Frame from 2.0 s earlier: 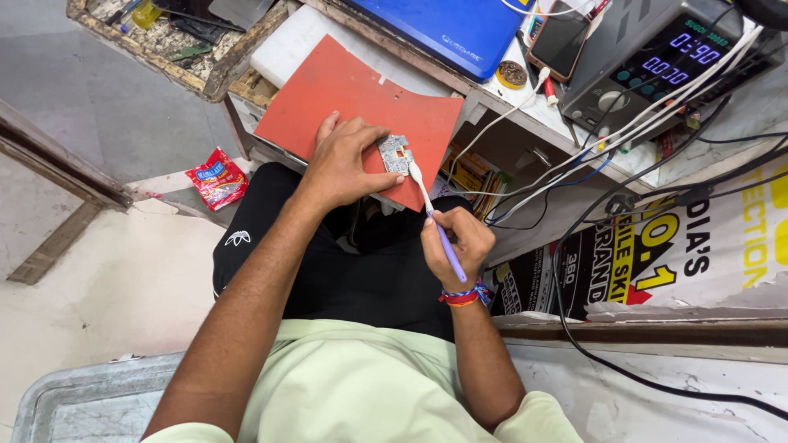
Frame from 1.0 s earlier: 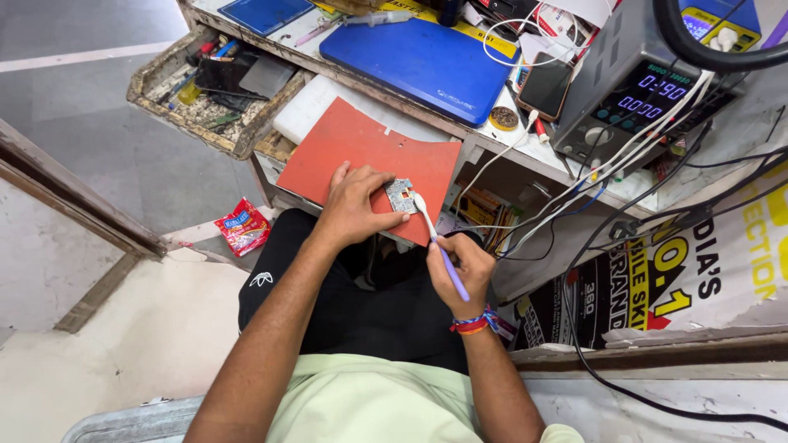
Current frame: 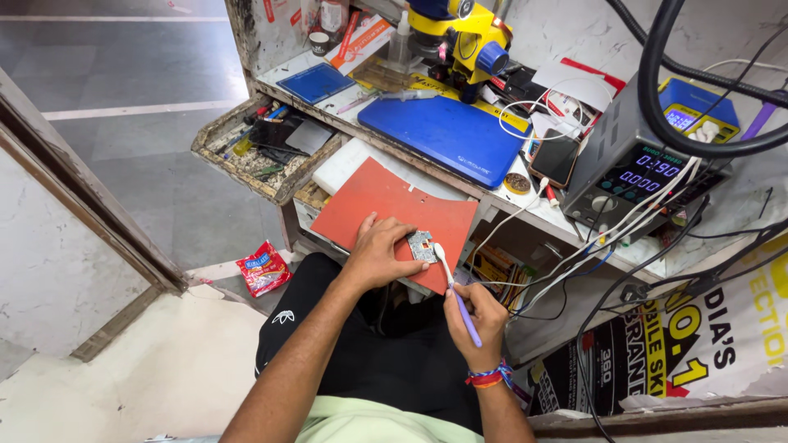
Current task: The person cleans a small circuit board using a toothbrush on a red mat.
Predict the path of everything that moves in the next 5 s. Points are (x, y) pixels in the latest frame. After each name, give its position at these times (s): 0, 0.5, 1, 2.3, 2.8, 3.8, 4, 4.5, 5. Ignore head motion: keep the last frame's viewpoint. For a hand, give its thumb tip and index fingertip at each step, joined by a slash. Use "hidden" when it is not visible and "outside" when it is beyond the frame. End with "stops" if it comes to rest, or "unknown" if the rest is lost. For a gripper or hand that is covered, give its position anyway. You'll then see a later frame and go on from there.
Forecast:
purple and white toothbrush: (457, 295) (454, 294) (456, 298) (449, 291) (445, 286) (449, 293) (446, 287) (443, 282) (451, 291)
right hand: (451, 291)/(458, 292) (450, 290)/(456, 292) (453, 291)/(460, 297) (445, 289)/(451, 290) (442, 284)/(448, 285) (445, 288)/(453, 291) (444, 285)/(450, 286) (440, 280)/(445, 280) (447, 286)/(452, 289)

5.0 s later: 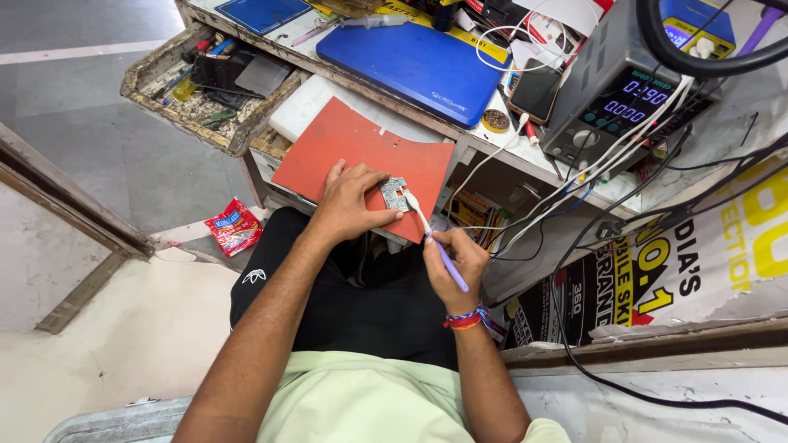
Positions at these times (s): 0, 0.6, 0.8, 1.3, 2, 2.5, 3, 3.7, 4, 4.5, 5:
right hand: (431, 236)/(436, 239) (423, 234)/(428, 235) (430, 243)/(437, 247) (430, 243)/(438, 246) (421, 226)/(427, 229) (423, 229)/(429, 230) (426, 237)/(434, 239) (433, 246)/(440, 249) (416, 242)/(422, 243) (428, 234)/(431, 235) (422, 242)/(426, 243)

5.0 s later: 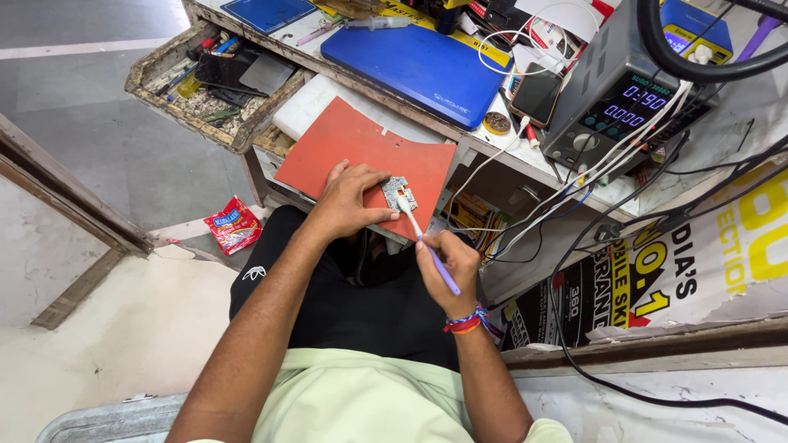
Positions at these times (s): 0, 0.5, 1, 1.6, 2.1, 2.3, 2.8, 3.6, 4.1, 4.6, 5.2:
purple and white toothbrush: (426, 245) (442, 236) (429, 244) (428, 240) (434, 240) (422, 249) (426, 242) (433, 237) (424, 246) (431, 240) (432, 240)
right hand: (422, 242)/(427, 243) (437, 231)/(443, 234) (425, 240)/(429, 242) (423, 237)/(428, 237) (428, 236)/(432, 236) (415, 246)/(421, 245) (422, 239)/(425, 239) (428, 234)/(433, 234) (419, 245)/(422, 243) (426, 238)/(429, 238) (428, 238)/(431, 239)

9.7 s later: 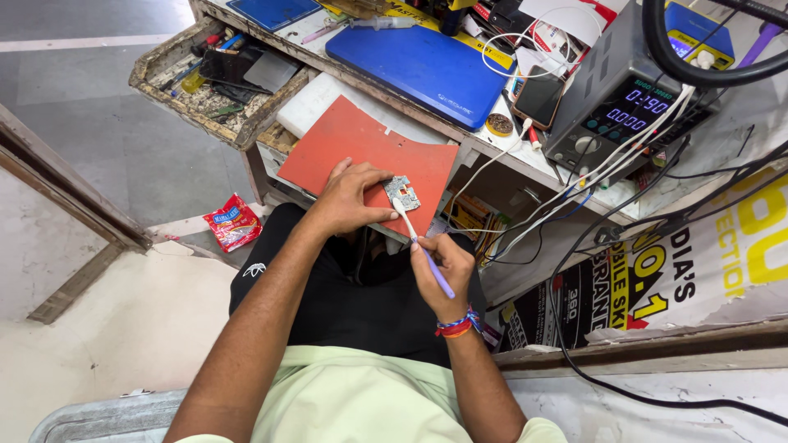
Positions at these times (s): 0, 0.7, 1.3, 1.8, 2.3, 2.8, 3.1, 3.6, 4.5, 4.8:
purple and white toothbrush: (421, 246) (436, 236) (435, 239) (438, 239) (441, 239) (443, 237) (445, 235) (440, 235) (431, 241) (437, 236)
left hand: (394, 218)/(389, 177) (395, 218)/(391, 175) (396, 222)/(393, 171) (397, 222)/(391, 160) (392, 216)/(379, 183) (382, 211)/(386, 181) (390, 212)/(384, 182) stops
right hand: (416, 244)/(421, 243) (431, 233)/(435, 235) (429, 238)/(431, 238) (434, 239)/(436, 236) (437, 238)/(439, 236) (439, 236)/(441, 235) (442, 234)/(444, 232) (438, 238)/(439, 230) (429, 236)/(428, 234) (437, 236)/(436, 232)

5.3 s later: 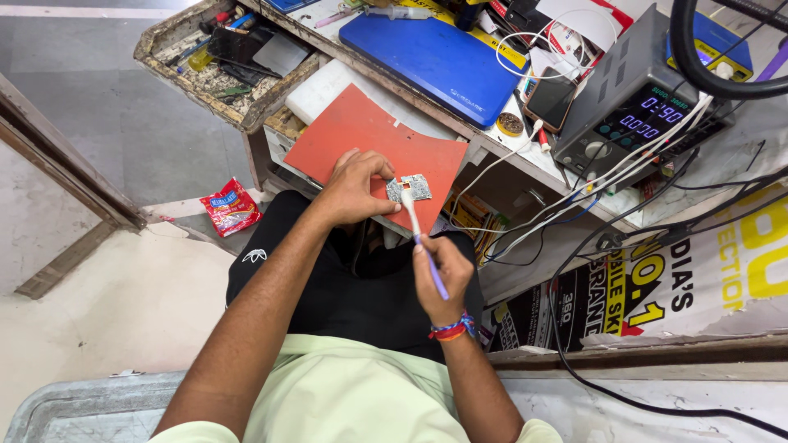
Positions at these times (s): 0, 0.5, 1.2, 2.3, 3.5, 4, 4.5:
purple and white toothbrush: (422, 244) (439, 238) (441, 233) (428, 239) (438, 236) (429, 245) (436, 243)
right hand: (421, 244)/(422, 240) (438, 235)/(438, 232) (440, 229)/(440, 226) (428, 239)/(428, 237) (437, 234)/(437, 231) (429, 246)/(428, 242) (434, 242)/(436, 238)

